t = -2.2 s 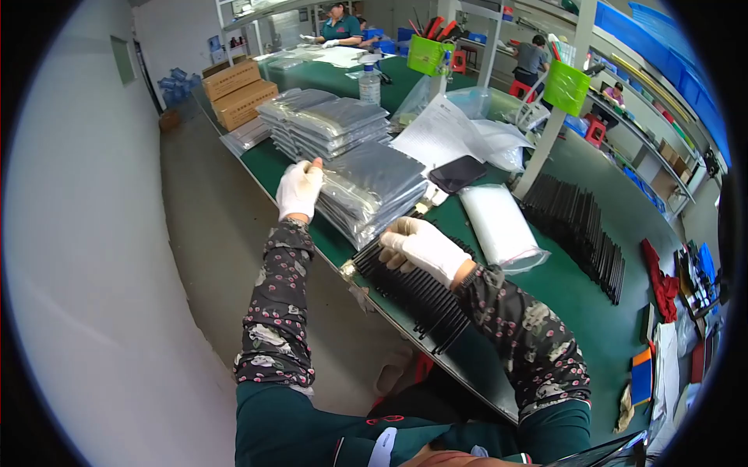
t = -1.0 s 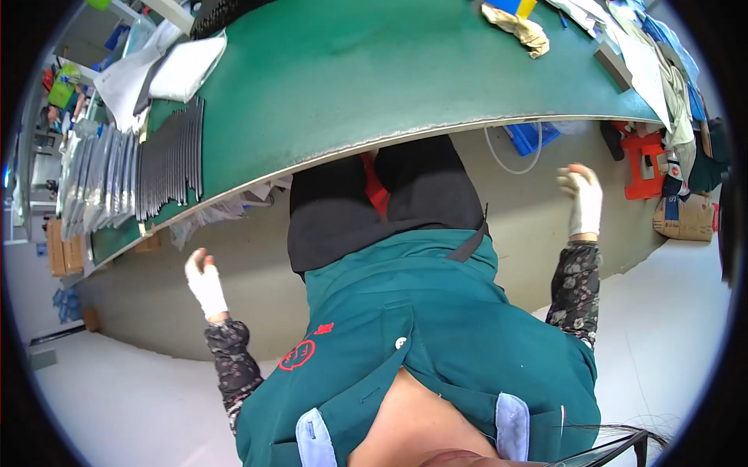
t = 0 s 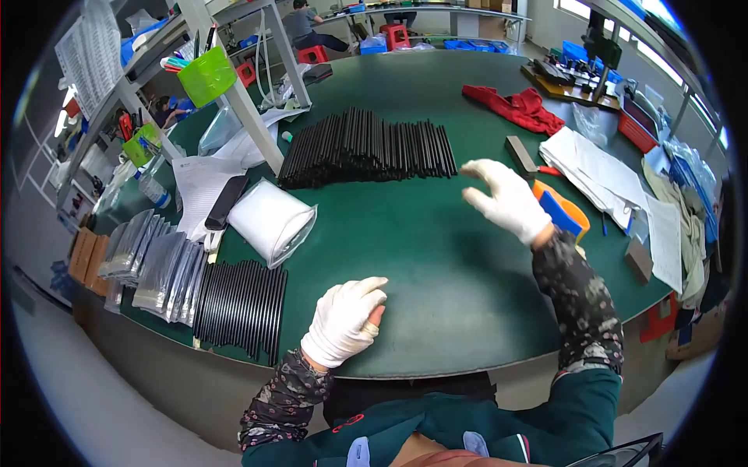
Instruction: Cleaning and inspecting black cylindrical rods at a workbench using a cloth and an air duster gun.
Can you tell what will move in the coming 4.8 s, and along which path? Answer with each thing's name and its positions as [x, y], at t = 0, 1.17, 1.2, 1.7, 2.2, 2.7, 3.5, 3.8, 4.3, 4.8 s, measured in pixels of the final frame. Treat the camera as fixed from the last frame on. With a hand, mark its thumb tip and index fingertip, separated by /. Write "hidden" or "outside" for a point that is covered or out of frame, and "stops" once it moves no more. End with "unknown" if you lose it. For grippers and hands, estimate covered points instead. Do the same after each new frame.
batch of black rods: hidden [420, 204] [420, 208] [431, 215] [435, 212] [432, 248] [425, 303] [435, 301] [448, 313] [448, 313]
left hand: [376, 309]/[381, 301] [376, 310]/[379, 301] [375, 307]/[377, 297] [405, 247]/[388, 208] [423, 214]/[395, 184] [427, 256]/[406, 221] [459, 356]/[476, 308] [514, 346]/[521, 295] [399, 375]/[407, 324] [466, 358]/[499, 321]
right hand: [465, 195]/[463, 174] [395, 172]/[396, 156] [395, 176]/[397, 160] [439, 144]/[457, 132] [450, 178]/[468, 173] [447, 229]/[469, 224] [507, 303]/[509, 289] [528, 292]/[528, 276] [526, 296]/[529, 275] [523, 297]/[527, 279]

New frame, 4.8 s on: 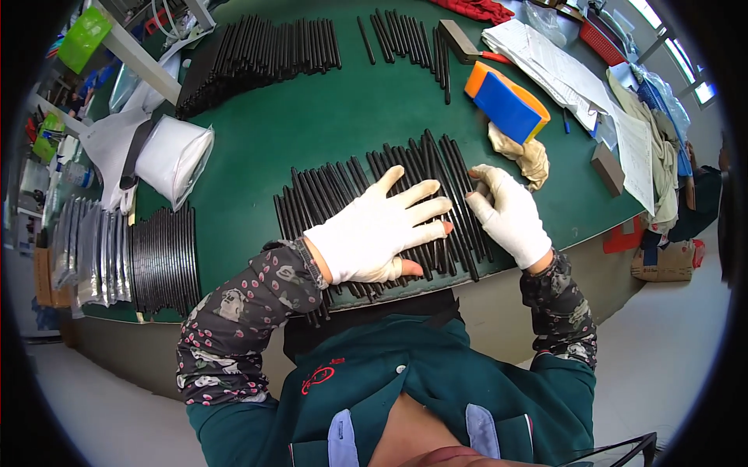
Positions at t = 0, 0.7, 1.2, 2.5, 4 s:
batch of black rods: [380, 222] [394, 233] [401, 237] [375, 229] [363, 229]
left hand: [410, 274]/[444, 228] [430, 229]/[444, 165] [444, 186]/[450, 135] [320, 304]/[324, 239] [342, 331]/[364, 273]
right hand: [472, 197]/[474, 176] [493, 186]/[493, 168] [481, 211]/[481, 189] [491, 217]/[505, 182] [280, 147]/[266, 157]

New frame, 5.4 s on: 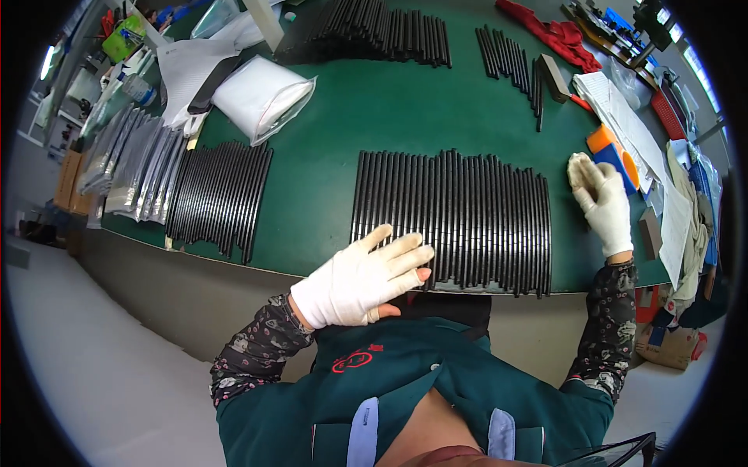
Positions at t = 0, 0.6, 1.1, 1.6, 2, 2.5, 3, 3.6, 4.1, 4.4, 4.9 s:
batch of black rods: [451, 222] [446, 228] [441, 230] [439, 220] [442, 231] [444, 233] [451, 240] [443, 227] [444, 218] [441, 222] [430, 225]
cream wiping cloth: [581, 173] [393, 171] [346, 156] [363, 134] [359, 156] [345, 163] [339, 203] [348, 150] [427, 125] [459, 135] [356, 149]
left hand: [388, 314]/[426, 272] [409, 296]/[432, 282] [407, 299]/[431, 283] [408, 300]/[431, 284] [383, 298]/[402, 275] [386, 298]/[392, 281] [393, 289]/[399, 270] [390, 290]/[400, 271] [405, 326]/[446, 280] [376, 319]/[410, 281] [391, 311]/[420, 297]
right hand: [584, 189]/[589, 161] [414, 189]/[403, 186] [370, 169]/[368, 165] [384, 148]/[366, 140] [387, 181]/[379, 166] [361, 197]/[355, 193] [358, 201]/[361, 191] [364, 174]/[368, 167] [439, 119]/[437, 107] [464, 131]/[463, 122] [373, 176]/[375, 172]

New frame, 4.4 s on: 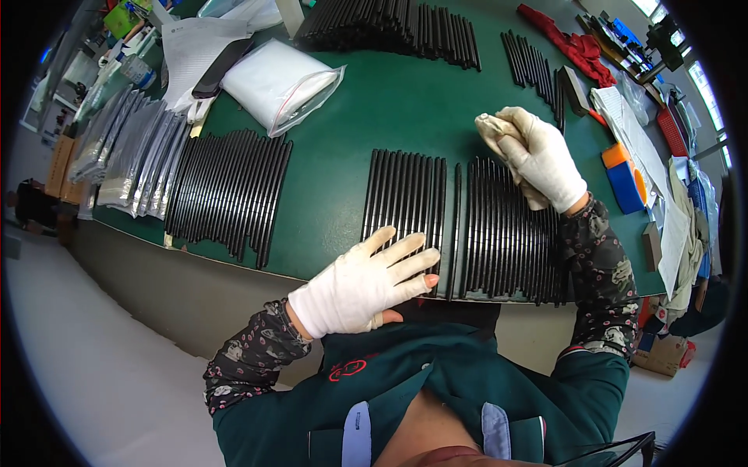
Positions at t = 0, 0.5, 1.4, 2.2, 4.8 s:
batch of black rods: [465, 226] [454, 230] [449, 225] [449, 226] [458, 219]
cream wiping cloth: [503, 146] [398, 155] [397, 120] [440, 125] [507, 211]
left hand: [396, 324]/[433, 286] [413, 316]/[442, 302] [414, 319]/[444, 305] [405, 327]/[449, 300] [422, 288]/[441, 227]
right hand: [494, 138]/[492, 128] [401, 177]/[404, 174] [382, 145]/[383, 139] [433, 120]/[433, 111] [501, 205]/[491, 188]

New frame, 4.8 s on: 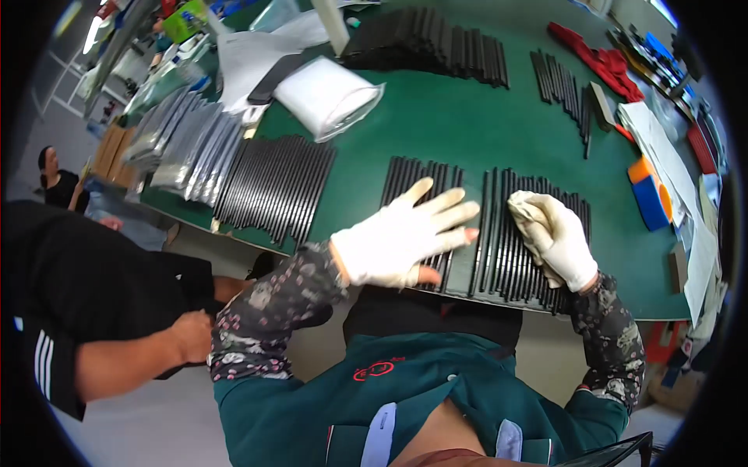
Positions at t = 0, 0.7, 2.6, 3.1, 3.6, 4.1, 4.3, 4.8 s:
batch of black rods: [482, 231] [451, 234] [476, 236] [460, 239] stops
cream wiping cloth: [532, 228] [481, 200] [560, 164] [478, 216] [425, 236] [472, 153] [459, 169] [453, 144]
left hand: [443, 293]/[467, 238] [416, 308]/[441, 283] [496, 345]/[539, 302] [458, 344]/[502, 299] [459, 345]/[497, 300] [461, 337]/[500, 295] [461, 331]/[498, 293] [446, 328]/[484, 294]
right hand: [526, 221]/[518, 205] [477, 208]/[472, 196] [565, 148]/[560, 129] [486, 219]/[483, 205] [427, 244]/[425, 238] [461, 137]/[464, 137] [459, 161]/[462, 159] [437, 162]/[446, 159]

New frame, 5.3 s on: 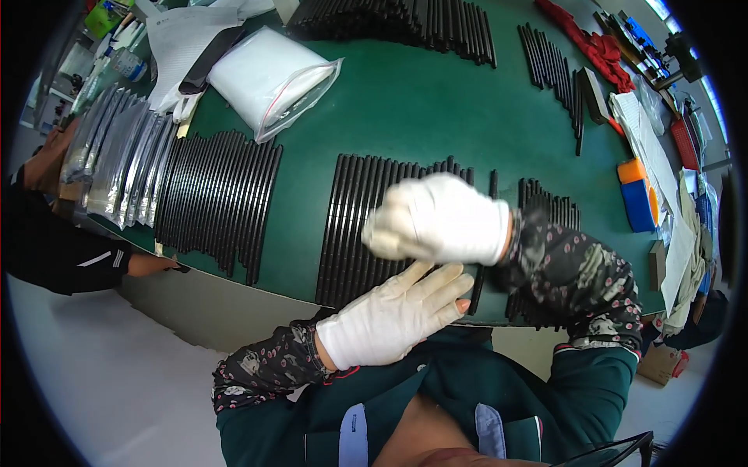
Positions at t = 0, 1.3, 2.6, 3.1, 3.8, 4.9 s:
cream wiping cloth: [388, 233] [416, 165] [514, 228] [448, 243] [456, 191] [516, 292]
left hand: [423, 337]/[461, 304] [438, 331]/[469, 302] [460, 353]/[511, 314] [459, 348]/[510, 313] [457, 351]/[506, 314] [477, 359]/[525, 329]
right hand: [391, 234]/[391, 218] [411, 186]/[423, 183] [517, 228]/[517, 216] [448, 239]/[455, 232] [452, 202]/[464, 196] [518, 280]/[521, 273]

